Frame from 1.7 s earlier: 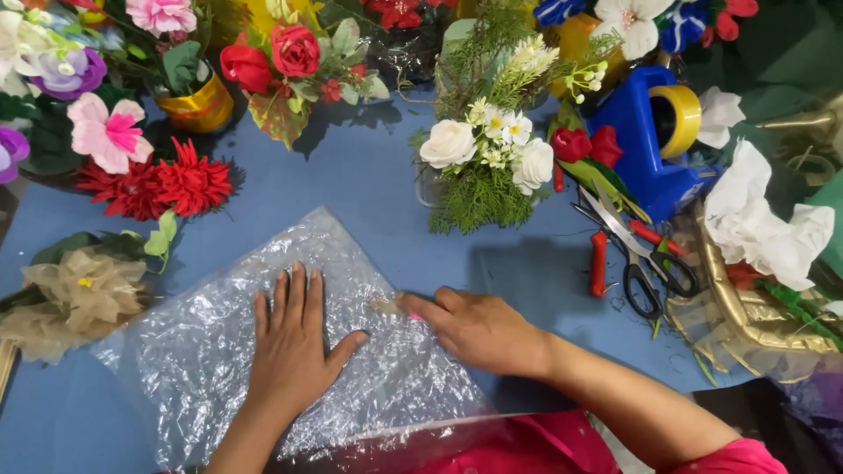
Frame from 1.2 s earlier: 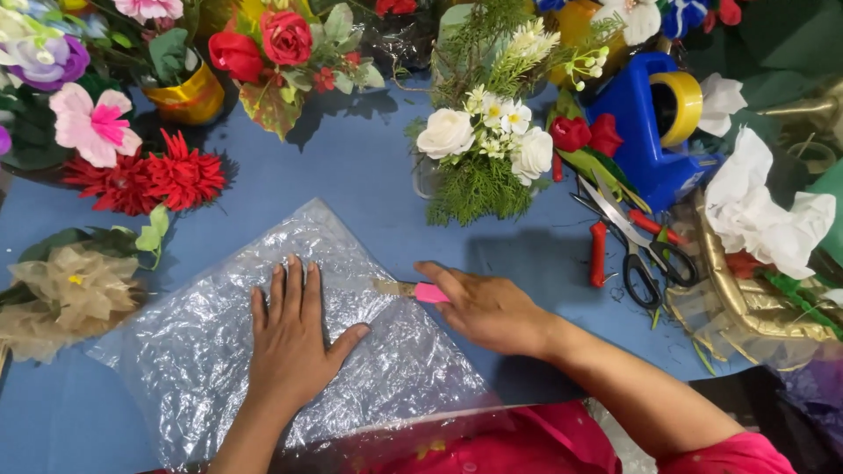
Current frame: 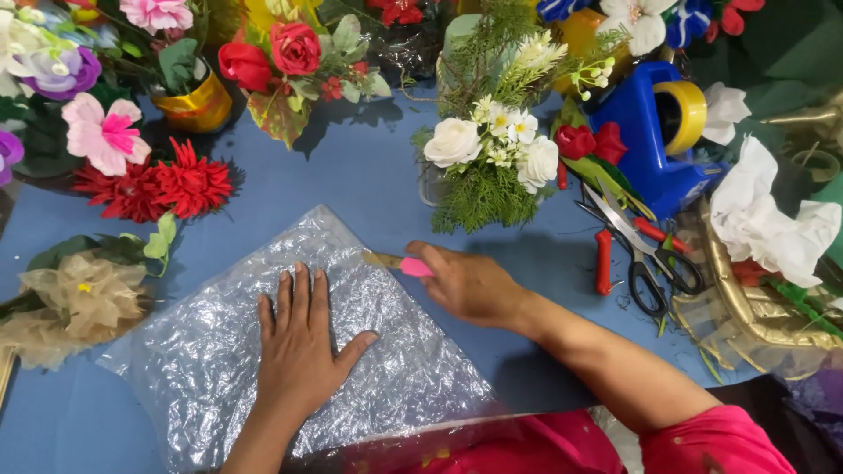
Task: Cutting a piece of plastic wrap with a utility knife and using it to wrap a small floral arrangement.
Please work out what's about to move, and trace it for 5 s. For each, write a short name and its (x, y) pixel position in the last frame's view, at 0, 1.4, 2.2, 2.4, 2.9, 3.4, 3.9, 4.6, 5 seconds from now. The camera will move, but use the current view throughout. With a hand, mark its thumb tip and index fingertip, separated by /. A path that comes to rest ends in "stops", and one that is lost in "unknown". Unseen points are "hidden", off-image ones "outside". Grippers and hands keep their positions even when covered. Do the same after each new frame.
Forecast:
pink utility knife: (415, 267) (392, 253) (374, 250) (363, 248) (370, 247) (363, 239) (353, 231) (334, 204) (405, 252)
left hand: (372, 333)/(318, 271) (343, 325)/(309, 267) (359, 293)/(309, 243) stops
right hand: (426, 285)/(410, 254) (401, 272)/(360, 254) (391, 267)/(361, 232) (386, 266)/(355, 227) (392, 261)/(366, 224) (384, 253)/(362, 215) (373, 247)/(356, 208) (359, 219)/(342, 187) (433, 271)/(406, 236)

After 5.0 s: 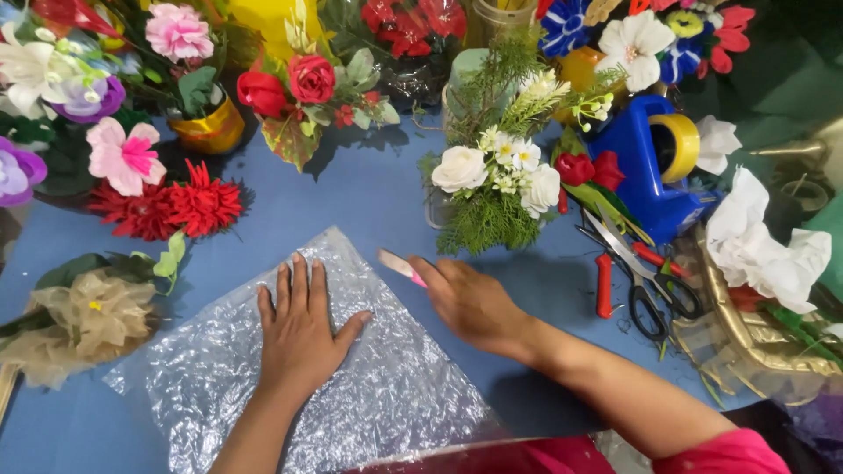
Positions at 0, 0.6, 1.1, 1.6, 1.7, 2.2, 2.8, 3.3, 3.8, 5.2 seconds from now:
pink utility knife: (416, 276) (547, 288) (568, 265) (576, 296) stops
large clear plastic sheet: (310, 366) (349, 354) (376, 321) (375, 327) (372, 329) (376, 325) (366, 317) (454, 328) (542, 331) (513, 361)
left hand: (366, 311)/(317, 262) (345, 253)/(299, 231) (296, 196)/(274, 179) (290, 225)/(284, 189) (296, 234)/(284, 193) (269, 260)/(251, 242) (208, 231)/(203, 223) (285, 269)/(280, 238) (261, 241)/(256, 235) (291, 299)/(264, 253)
right hand: (440, 294)/(413, 259) (548, 299)/(528, 272) (563, 277)/(561, 249) (447, 306)/(440, 252) (424, 311)/(421, 246) (465, 281)/(448, 250) (494, 255)/(489, 244) (604, 242)/(608, 236) (719, 252)/(677, 234) (625, 289)/(603, 275)

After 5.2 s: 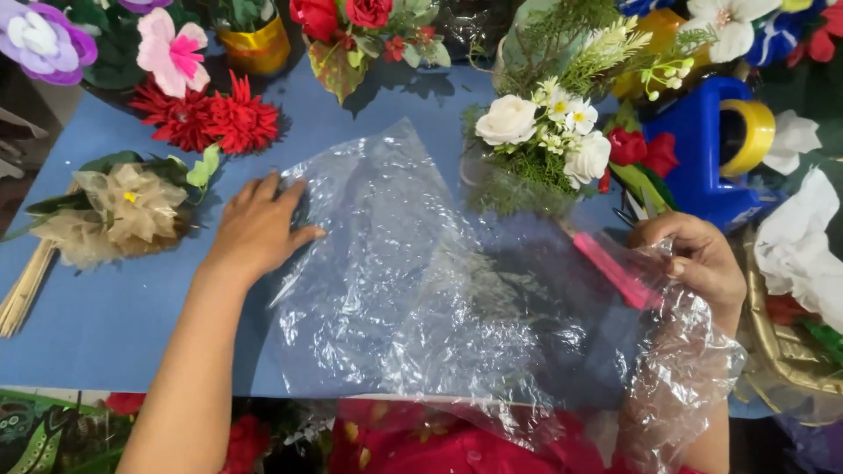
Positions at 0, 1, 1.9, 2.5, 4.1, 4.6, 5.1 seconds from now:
large clear plastic sheet: (533, 323) (528, 312) (524, 318) (585, 341) hidden hidden (804, 225)
small clear plastic sheet: (375, 263) (366, 263) (367, 260) (378, 260) (388, 262) (436, 298) (436, 298)
left hand: (320, 227)/(300, 178) (280, 186)/(257, 143) (286, 183)/(251, 126) (277, 169)/(281, 167) (269, 186)/(275, 162) (397, 228)/(417, 229) (658, 308)/(673, 241)
right hand: (669, 268)/(647, 251) (628, 261)/(606, 244) (616, 270)/(594, 249) (746, 301)/(737, 294) unknown

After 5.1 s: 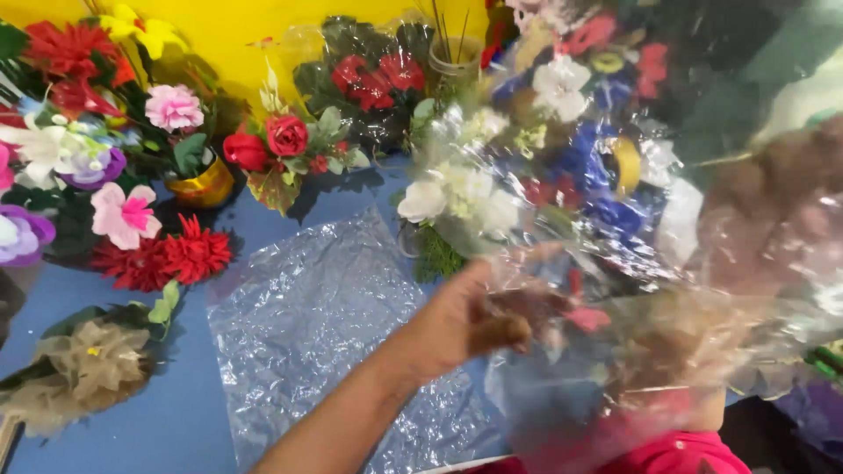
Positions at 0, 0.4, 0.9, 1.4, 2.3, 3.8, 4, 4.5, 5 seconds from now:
large clear plastic sheet: (626, 244) (470, 167) (467, 160) (469, 221) (472, 230) (442, 181) (443, 173) (437, 175) (464, 206)
left hand: (540, 339)/(540, 280) (384, 220)/(397, 188) (337, 197)/(363, 185) (293, 170)/(332, 162) (331, 230)/(348, 198) (384, 205)/(383, 194) (391, 205)/(378, 198) (353, 181)/(354, 177) (347, 213)/(367, 197)
right hand: outside (665, 219)/(623, 178) (603, 169)/(598, 149) (607, 176)/(573, 185) (624, 178)/(614, 159) (520, 198)/(515, 160) (513, 190)/(519, 161) (515, 189)/(513, 156) (534, 184)/(539, 197)

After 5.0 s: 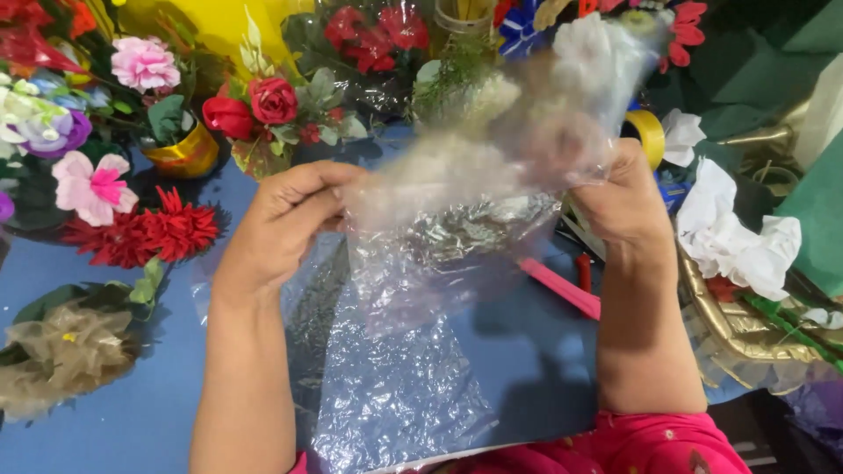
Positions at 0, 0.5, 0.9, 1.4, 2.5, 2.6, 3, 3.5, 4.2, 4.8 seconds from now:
large clear plastic sheet: (474, 191) (444, 241) (449, 254) (439, 305) (470, 248) (472, 245) (432, 236) (433, 273) (434, 249) (538, 297)
left hand: (342, 195)/(365, 177) (311, 163)/(361, 153) (351, 196)/(352, 211) (418, 236)/(435, 235) (371, 216)/(396, 211) (357, 226)/(406, 210) (328, 214)/(373, 210) (383, 242)/(433, 235) (398, 259)/(433, 189) (495, 371)/(511, 219)
right hand: (555, 167)/(559, 183) (533, 188)/(517, 187) (568, 195)/(532, 208) (484, 259)/(463, 250) (517, 186)/(512, 184) (525, 182)/(514, 185) (533, 192)/(500, 214) (474, 245)/(461, 234) (472, 249)/(458, 236) (594, 304)/(582, 288)

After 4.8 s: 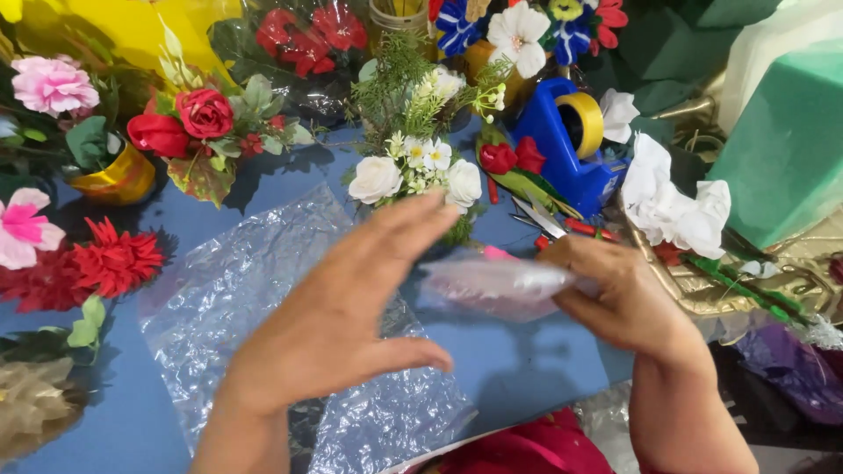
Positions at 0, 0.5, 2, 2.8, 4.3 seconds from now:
large clear plastic sheet: (498, 286) (431, 296) (383, 256) (629, 175) (690, 236)
crumpled white tissue: (672, 204) (659, 192) (611, 112) (631, 98) (631, 98)
left hand: (457, 367)/(454, 212) (335, 291)/(368, 269) (314, 249)/(339, 246) (361, 277)/(381, 227) (277, 256)/(282, 204)
right hand: (551, 285)/(538, 271) (677, 239)/(669, 196) (623, 101)/(603, 85) (664, 207)/(655, 190) (715, 244)/(733, 209)

